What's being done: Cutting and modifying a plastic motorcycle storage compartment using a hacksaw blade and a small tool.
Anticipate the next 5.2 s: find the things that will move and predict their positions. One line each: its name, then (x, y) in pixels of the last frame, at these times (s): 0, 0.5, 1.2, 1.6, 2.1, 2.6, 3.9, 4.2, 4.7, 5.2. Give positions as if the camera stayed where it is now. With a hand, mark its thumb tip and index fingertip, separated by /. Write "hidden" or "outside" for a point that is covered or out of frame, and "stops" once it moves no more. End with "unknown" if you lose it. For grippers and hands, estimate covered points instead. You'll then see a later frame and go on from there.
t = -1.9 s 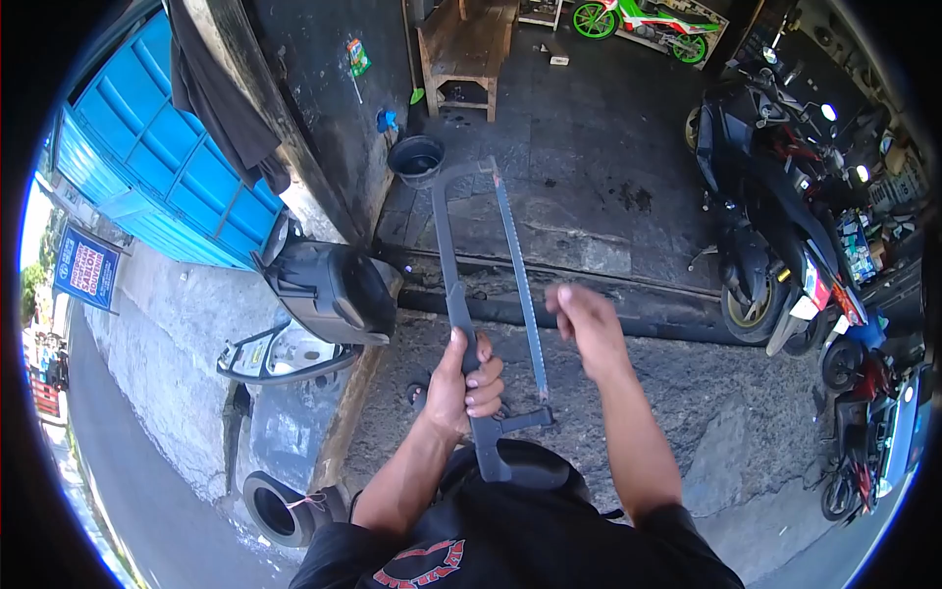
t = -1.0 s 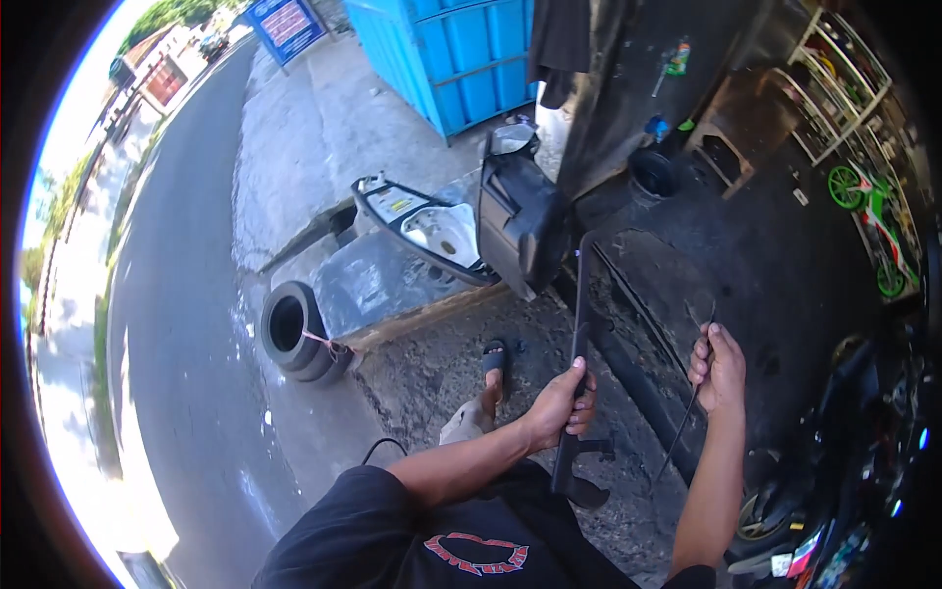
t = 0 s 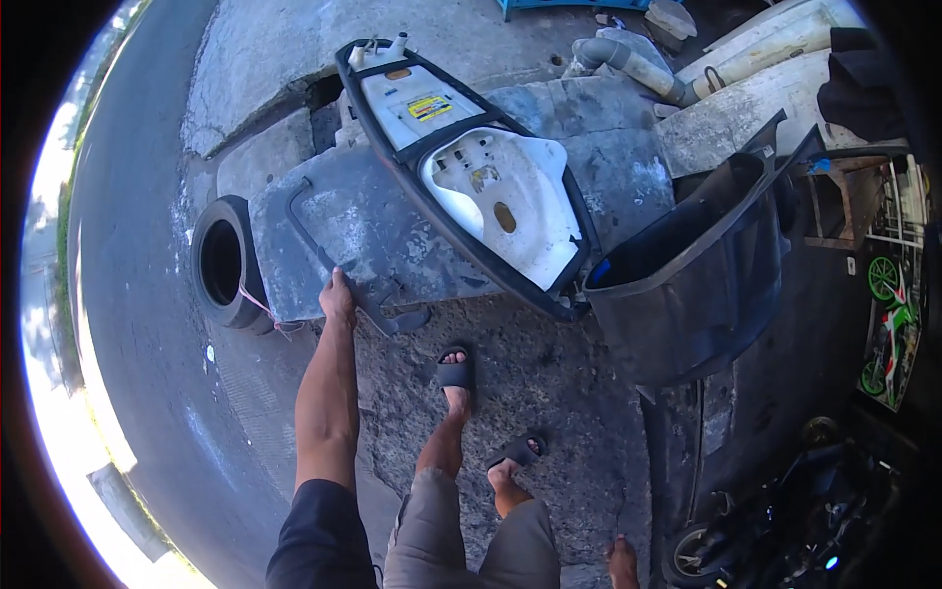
dark metal hacksaw frame: (328, 268) (360, 267) stops
hacksaw blade: (641, 533) (663, 509) (735, 395) (738, 371) (745, 367) (770, 230) (743, 310) (742, 311) (753, 305) (751, 306)
black plastic motorcycle storage compartment: (692, 280) (692, 280) (678, 233) (646, 235) (635, 231) (676, 235) (708, 322) (708, 322) (726, 304) (714, 293)
left hand: (333, 263)/(344, 271) (528, 346)/(520, 355) (710, 342)/(731, 300) (691, 337)/(721, 303) (589, 370)/(554, 356) (670, 387)/(598, 309) (580, 352)/(565, 334) (618, 381)/(592, 359) (741, 344)/(757, 339) (739, 313)/(767, 301)
right hand: (621, 534)/(606, 552) (661, 510)/(653, 514) (739, 400)/(727, 398) (745, 371)/(730, 369) (746, 370)/(733, 371) (768, 236)/(757, 221) (750, 300)/(741, 288) (745, 307)/(736, 296) (759, 300)/(747, 294) (756, 304)/(743, 295)

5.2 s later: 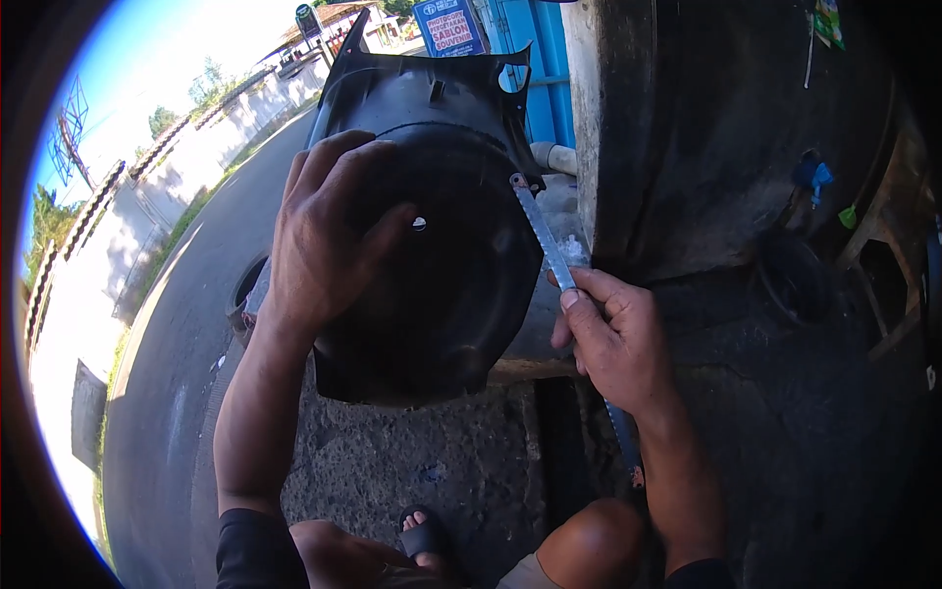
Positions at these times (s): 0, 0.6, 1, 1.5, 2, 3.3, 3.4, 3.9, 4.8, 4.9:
hacksaw blade: (578, 312) (578, 314) (578, 317) (570, 322) (571, 306) (557, 279) (542, 240) (480, 201) (428, 224) (421, 225)
black plastic motorcycle storage compartment: (424, 236) (424, 238) (426, 236) (424, 240) (424, 239) (437, 228) (440, 231) (424, 243) (391, 248) (384, 250)
left hand: (395, 208)/(384, 147) (371, 224)/(352, 165) (365, 276)/(303, 196) (356, 285)/(291, 208) (360, 289)/(304, 220) (344, 144)/(373, 173) (349, 153)/(373, 185) (321, 196)/(347, 212) (370, 191)/(352, 172) (367, 195)/(349, 174)
right hand: (569, 292)/(551, 290) (571, 309)/(556, 295) (566, 303)/(554, 288) (556, 306)/(550, 309) (547, 265)/(546, 273) (550, 269)/(562, 280) (536, 228)/(548, 237) (475, 203)/(486, 206) (419, 213)/(428, 222) (416, 215)/(425, 224)

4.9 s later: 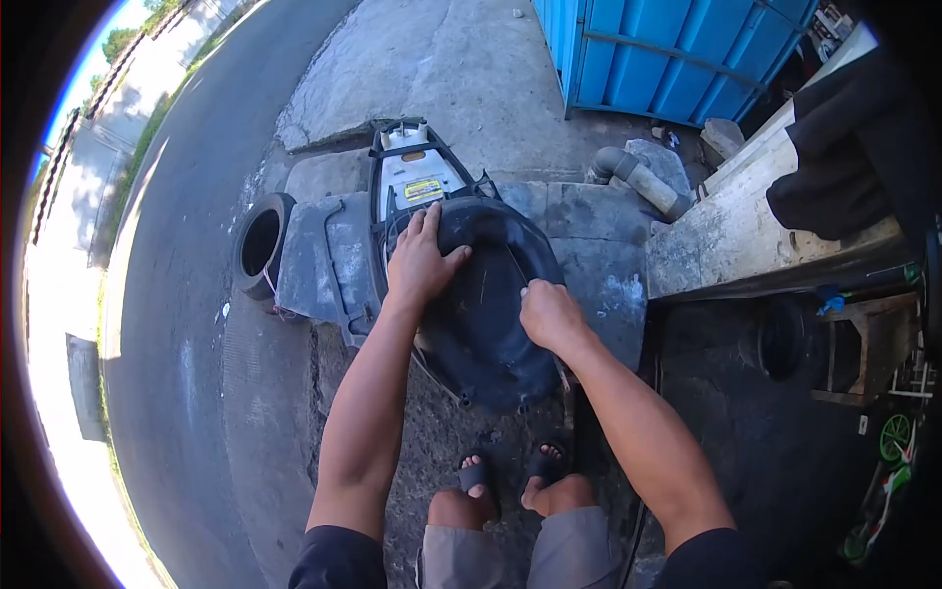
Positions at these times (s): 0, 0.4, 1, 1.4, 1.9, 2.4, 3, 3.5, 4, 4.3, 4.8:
hacksaw blade: (536, 302) (523, 307) (522, 294) (535, 303) (527, 301) (522, 294) (481, 332) hidden hidden hidden hidden
black plastic motorcycle storage compartment: (483, 302) (462, 295) (464, 290) (467, 293) (464, 296) (464, 293) (459, 295) (445, 311) stops
left hand: (466, 248)/(431, 202) (454, 270)/(419, 224) (460, 267)/(427, 223) (473, 254)/(435, 219) (474, 256)/(435, 221) (474, 254)/(434, 221) (456, 258)/(419, 222) (358, 231)/(348, 243) (696, 404)/(671, 401) (823, 419)/(816, 403) unknown
right hand: (533, 294)/(536, 294) (518, 312)/(526, 309) (515, 298)/(524, 300) (531, 309)/(538, 307) (519, 303)/(530, 306) (517, 296)/(527, 299) (500, 282)/(512, 298) outside (644, 577)/(633, 573) (654, 586)/outside unknown

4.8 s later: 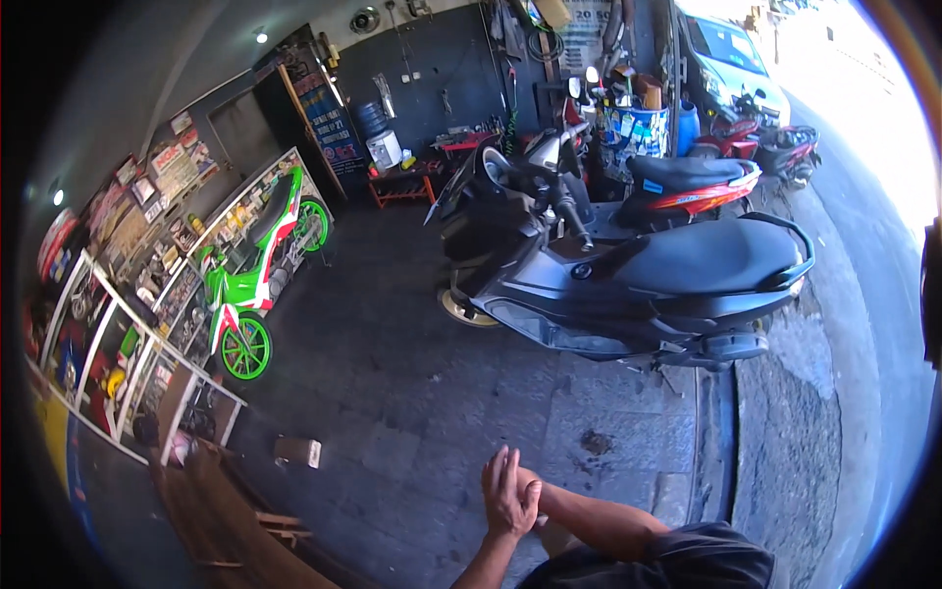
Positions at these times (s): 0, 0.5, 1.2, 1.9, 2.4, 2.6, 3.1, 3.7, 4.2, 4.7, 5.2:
dark cloth rag: hidden hidden hidden hidden (468, 159) (457, 141) (361, 182) (340, 269) (380, 344) (442, 533) outside
left hand: (537, 480)/(514, 452) (311, 392)/(314, 372) (344, 297)/(344, 305) (354, 208)/(355, 213) (376, 204)/(373, 211) (386, 194)/(385, 202) (353, 185)/(360, 189) (337, 264)/(339, 273) (371, 322)/(376, 331) (377, 328)/(417, 329) outside
right hand: (493, 468)/(481, 477) (325, 367)/(326, 355) (414, 251)/(420, 256) (439, 164)/(442, 170) (465, 158)/(472, 162) (456, 143)/(459, 143) (365, 180)/(365, 182) (328, 283)/(321, 294) (386, 375)/(399, 366) (443, 560)/(457, 552) outside

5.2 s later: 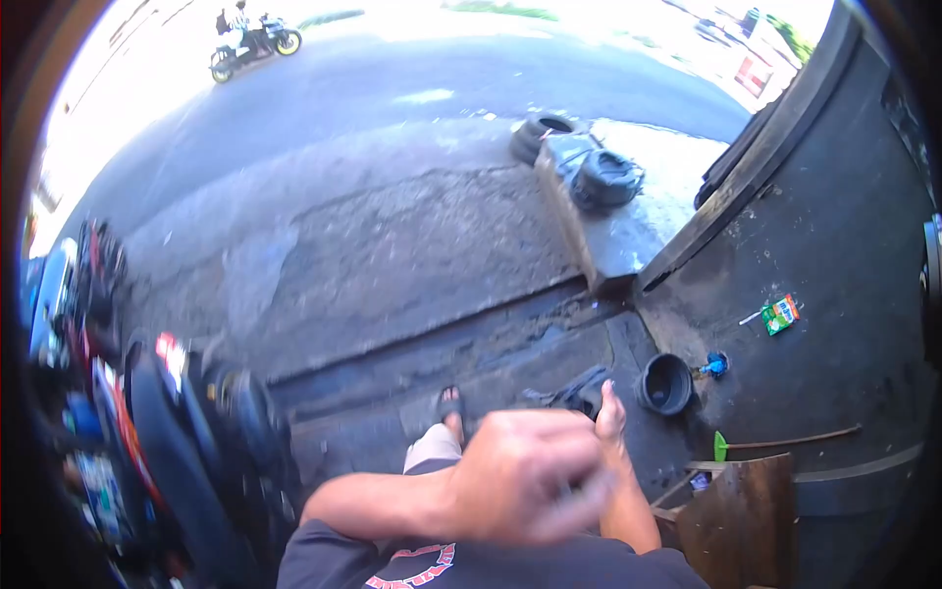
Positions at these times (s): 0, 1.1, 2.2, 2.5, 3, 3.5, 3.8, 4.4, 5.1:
dark cloth rag: (577, 392) (608, 193) (598, 179) (596, 177) (617, 180) (602, 184) (598, 184) (601, 180) (608, 180)
left hand: (602, 472)/(574, 471) (594, 189)/(586, 187) (602, 170)/(604, 178) (599, 169)/(600, 180) (623, 172)/(621, 175) (599, 178)/(600, 184) (603, 195)/(604, 195) (595, 170)/(598, 176) (613, 179)/(626, 175)
right hand: (609, 381)/(586, 379) (613, 190)/(607, 202) (606, 184)/(599, 188) (604, 180)/(597, 182) (610, 181)/(602, 186) (609, 184)/(599, 179) (610, 181)/(600, 175) (600, 177)/(596, 189) (609, 176)/(608, 186)

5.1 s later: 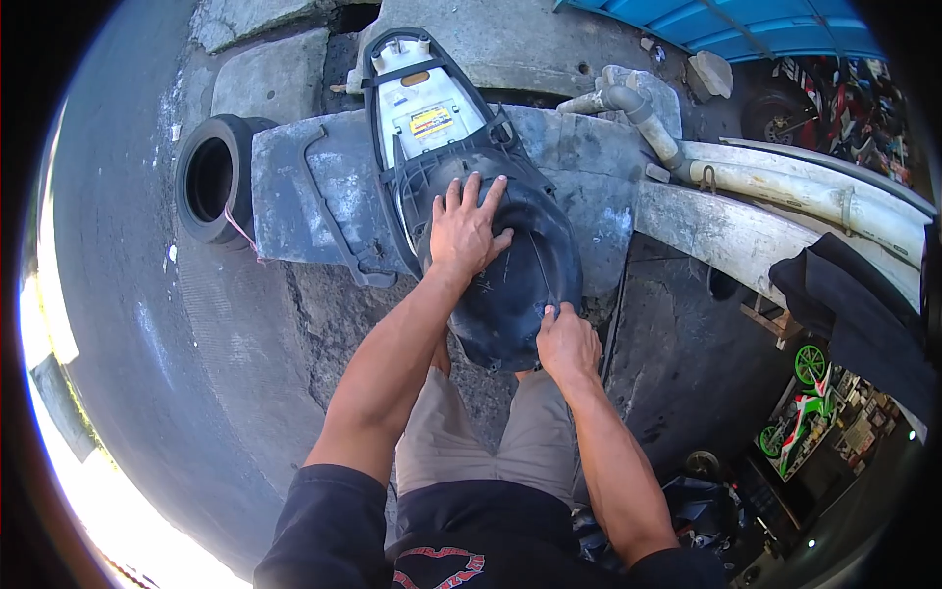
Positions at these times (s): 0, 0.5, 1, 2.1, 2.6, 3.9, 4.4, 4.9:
hacksaw blade: (549, 294) (548, 250) (551, 254) (555, 272) (552, 270) (548, 252) (557, 268) (553, 273)
dark cloth rag: (556, 314) (544, 255) (545, 257) (550, 279) (548, 278) (544, 255) (554, 273) (549, 282)
right hand: (550, 309)/(562, 312) (553, 259)/(558, 258) (545, 259)/(559, 260) (542, 260)/(556, 262) (548, 271)/(561, 272) (549, 267)/(561, 271) (551, 278)/(563, 280) (550, 278)/(561, 282)

